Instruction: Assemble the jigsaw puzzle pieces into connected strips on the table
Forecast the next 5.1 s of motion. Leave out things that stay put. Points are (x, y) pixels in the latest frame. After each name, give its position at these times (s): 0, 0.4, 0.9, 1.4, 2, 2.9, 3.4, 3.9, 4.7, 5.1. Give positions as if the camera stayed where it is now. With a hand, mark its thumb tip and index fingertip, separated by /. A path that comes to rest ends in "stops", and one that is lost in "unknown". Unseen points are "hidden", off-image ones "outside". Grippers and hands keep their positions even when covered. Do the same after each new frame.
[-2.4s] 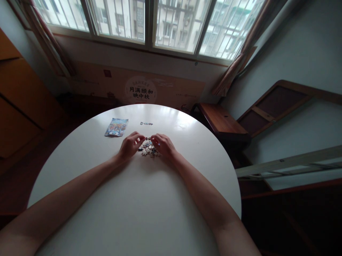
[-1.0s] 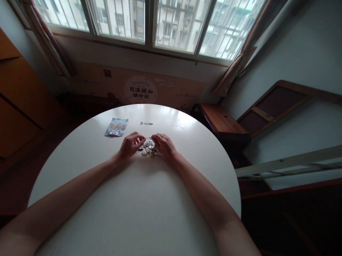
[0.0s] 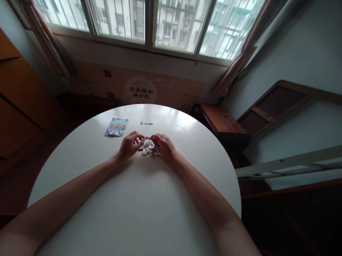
small jigsaw puzzle piece: (149, 138) (149, 138) (150, 138) (151, 138) (151, 138) (162, 135) (162, 134) hidden hidden hidden
right hand: (151, 140)/(151, 140) (151, 140)/(151, 141) (151, 140)/(151, 142) (152, 141)/(151, 142) (152, 141)/(151, 143) (165, 135)/(166, 136) (163, 136)/(160, 136) (162, 135)/(161, 135) (160, 128)/(165, 123) (160, 129)/(165, 123)

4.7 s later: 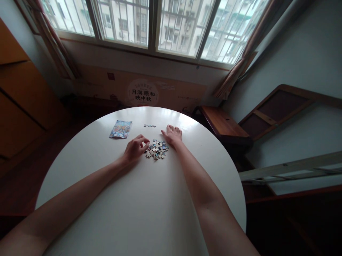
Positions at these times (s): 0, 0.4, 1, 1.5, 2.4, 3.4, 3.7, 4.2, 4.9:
right hand: (162, 131)/(167, 126) (162, 131)/(167, 125) (170, 129)/(169, 133) (178, 131)/(171, 134) (174, 133)/(169, 138) (153, 147)/(159, 147) (155, 146)/(159, 147) (160, 137)/(159, 141) (153, 141)/(153, 145)

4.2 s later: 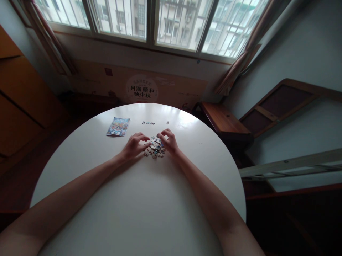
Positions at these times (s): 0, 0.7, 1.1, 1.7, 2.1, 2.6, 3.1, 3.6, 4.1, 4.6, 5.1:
blue jigsaw puzzle piece: (158, 136) (153, 138) stops
right hand: (159, 134)/(159, 138) (152, 138)/(152, 142) (152, 140)/(152, 143) (151, 141)/(152, 143) (150, 142)/(150, 139) stops

